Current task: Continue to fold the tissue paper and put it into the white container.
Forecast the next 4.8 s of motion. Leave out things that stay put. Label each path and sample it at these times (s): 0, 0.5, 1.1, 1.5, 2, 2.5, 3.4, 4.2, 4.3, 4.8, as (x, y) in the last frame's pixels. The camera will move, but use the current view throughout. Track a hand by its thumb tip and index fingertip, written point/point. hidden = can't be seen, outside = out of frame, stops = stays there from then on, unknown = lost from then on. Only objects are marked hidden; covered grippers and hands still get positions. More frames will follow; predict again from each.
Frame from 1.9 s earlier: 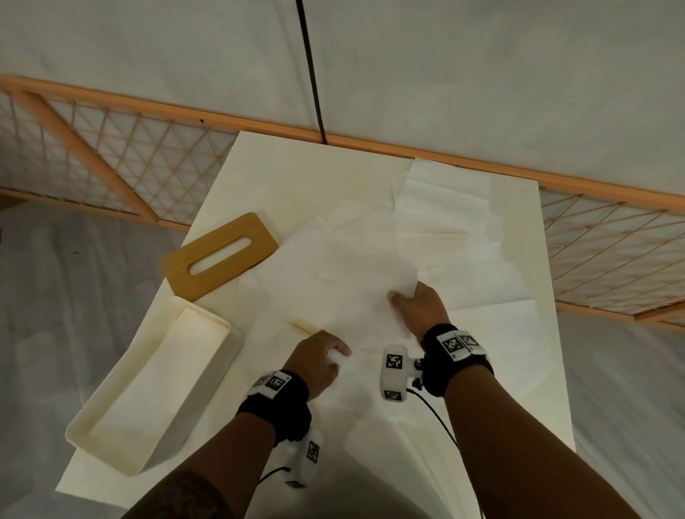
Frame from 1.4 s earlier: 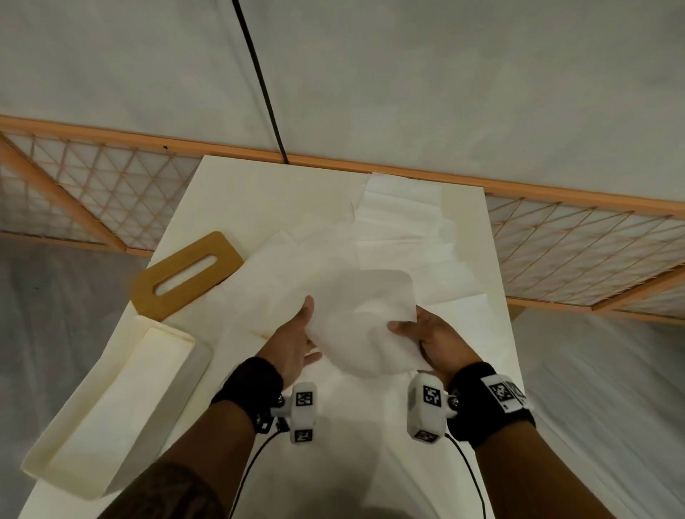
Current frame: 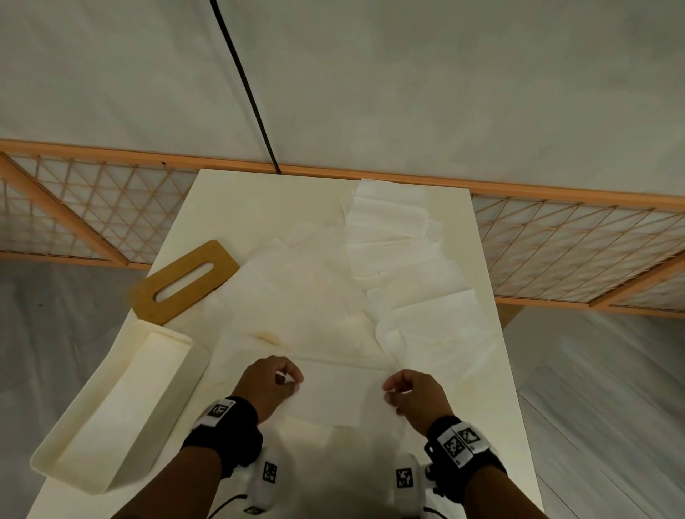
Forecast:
white tissue sheet: (337, 394) (337, 381) (302, 370) (302, 370) (302, 370) hidden hidden hidden hidden hidden
white tissue sheet: (310, 289) (310, 289) (310, 289) (315, 278) (306, 313) (335, 368) (336, 383) (342, 386) (346, 386) (332, 381)
left hand: (297, 386)/(299, 383) (297, 375)/(300, 370) (298, 377)/(302, 340) (299, 380)/(302, 340) (298, 373)/(291, 356) (298, 341)/(309, 343) (278, 356)/(299, 363) (298, 376)/(309, 370) (301, 375)/(312, 369) (313, 384)/(315, 367)
right hand: (388, 402)/(387, 396) (386, 381)/(382, 375) (343, 310)/(366, 304) (338, 300)/(347, 310) (352, 343)/(354, 344) (384, 364)/(383, 355) (403, 377)/(375, 367) (389, 383)/(383, 373) (388, 384)/(382, 373) (344, 332)/(346, 322)

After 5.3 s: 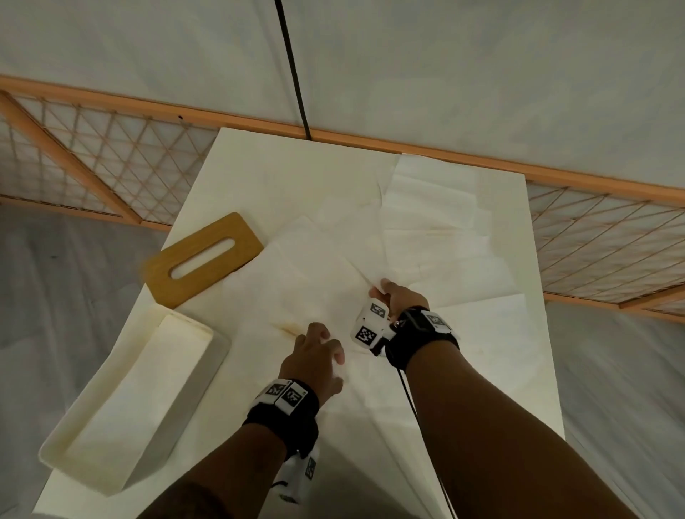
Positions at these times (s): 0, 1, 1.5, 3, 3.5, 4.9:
white tissue sheet: (323, 276) (367, 365) (377, 374) (372, 387) (372, 384) (374, 389)
white tissue sheet: hidden hidden hidden (373, 313) (373, 313) (384, 323)
left hand: (342, 380)/(342, 361) (346, 336)/(342, 328) (337, 346)/(348, 339) (331, 363)/(329, 361) (350, 367)/(354, 341) (348, 306)/(343, 301)
right hand: (377, 281)/(375, 290) (411, 364)/(399, 356) (426, 368)/(416, 360) (422, 379)/(427, 372) (419, 366)/(427, 359) (434, 330)/(437, 305)

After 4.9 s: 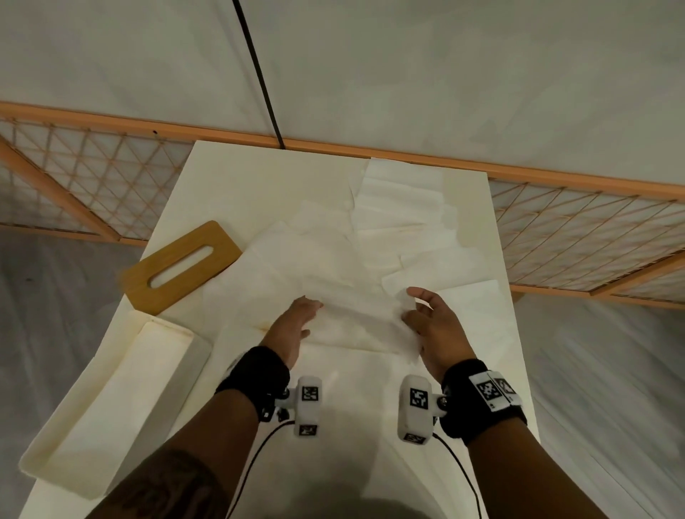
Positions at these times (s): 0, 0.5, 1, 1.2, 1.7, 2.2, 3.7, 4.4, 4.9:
white tissue sheet: (359, 316) (372, 324) (365, 337) (363, 356) (352, 374) (352, 382) (348, 377) (361, 379) (347, 381)
left hand: (323, 300)/(320, 298) (337, 331)/(334, 311) (320, 334)/(328, 319) (295, 340)/(317, 346) (294, 345)/(313, 348) (308, 373)/(306, 366) (316, 364)/(315, 352) (321, 369)/(326, 358) (326, 374)/(329, 360)
right hand: (405, 318)/(407, 295) (424, 333)/(427, 303) (416, 346)/(412, 340) (419, 344)/(416, 339) (423, 339)/(410, 340) (399, 364)/(404, 356) (384, 366)/(385, 361) (401, 368)/(405, 349) (367, 295)/(375, 294)

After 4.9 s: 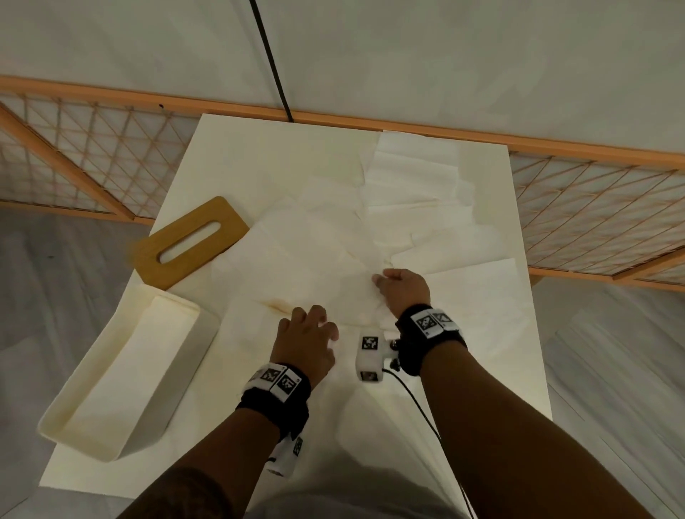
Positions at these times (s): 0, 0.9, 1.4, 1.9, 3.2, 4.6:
white tissue sheet: (321, 260) (377, 291) (373, 295) (370, 308) (358, 368) (354, 360)
left hand: (333, 351)/(336, 337) (338, 269)/(340, 274) (347, 292)/(342, 280) (327, 306)/(340, 293) (320, 372)/(327, 352) (318, 350)/(337, 310)
right hand: (376, 272)/(384, 272) (415, 298)/(398, 295) (431, 305)/(416, 304) (424, 313)/(416, 298) (412, 381)/(408, 369) (339, 294)/(341, 287)

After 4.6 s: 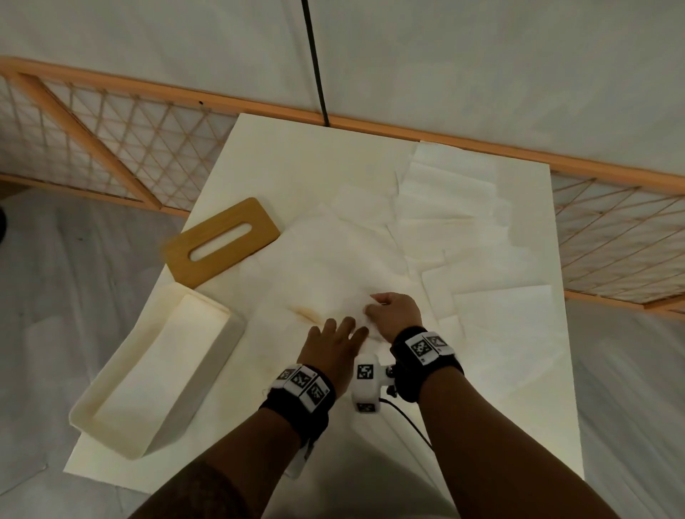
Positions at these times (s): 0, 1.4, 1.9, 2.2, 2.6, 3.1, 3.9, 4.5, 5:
white tissue with yellow stain: (306, 315) (397, 316) (400, 333) (391, 363) (387, 375) (379, 370) stops
white tissue sheet: hidden hidden hidden hidden (349, 282) (349, 282) (325, 272) (339, 280) (414, 307)
left hand: (342, 363)/(364, 323) (375, 297)/(373, 298) (362, 332)/(378, 324) (344, 339)/(366, 340) (347, 374)/(358, 370) (344, 371)/(356, 355) (338, 360)/(353, 344) (336, 370)/(351, 350) (352, 350)/(355, 339)
right hand: (366, 306)/(368, 299) (450, 324)/(437, 311) (466, 343)/(457, 337) (479, 363)/(456, 355) (450, 401)/(443, 382) (438, 390)/(434, 380) (375, 305)/(381, 300) (413, 297)/(439, 281) (442, 307)/(436, 309)

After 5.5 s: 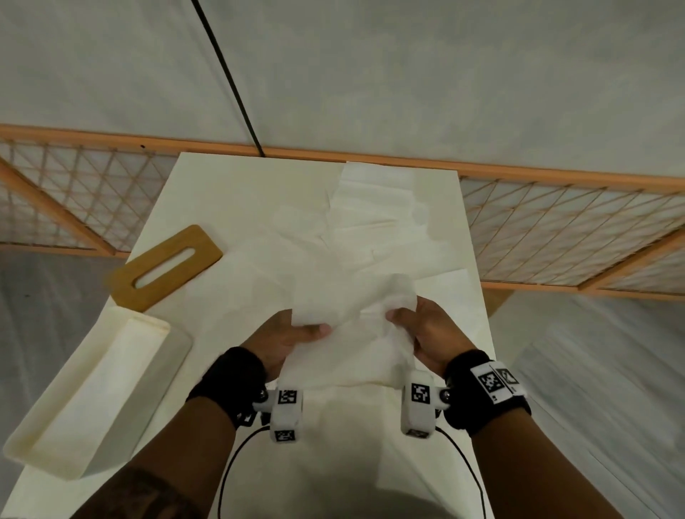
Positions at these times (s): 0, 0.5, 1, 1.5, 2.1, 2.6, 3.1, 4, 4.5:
white tissue sheet: (351, 330) (337, 338) (333, 356) (330, 373) (331, 372) (328, 379) stops
white tissue sheet: hidden hidden hidden (299, 295) (299, 295) (281, 296) (269, 290) (340, 295) (368, 289)
white tissue sheet: hidden hidden hidden (233, 290) (233, 290) (233, 290) (233, 290) (247, 288) (240, 279)
left hand: (326, 327)/(334, 322) (285, 337)/(299, 329) (279, 333)/(298, 337) (286, 368)/(289, 360) (286, 367)/(294, 349) (285, 365)/(289, 358) (288, 363)/(291, 359) (284, 299)/(286, 305) (283, 279)/(283, 289)
right hand: (389, 317)/(378, 309) (389, 322)/(377, 316) (390, 335)/(375, 337) (387, 368)/(374, 363) (373, 344)/(368, 342) (300, 290)/(301, 292) (292, 279)/(293, 285) (380, 305)/(387, 315) (409, 304)/(407, 314)

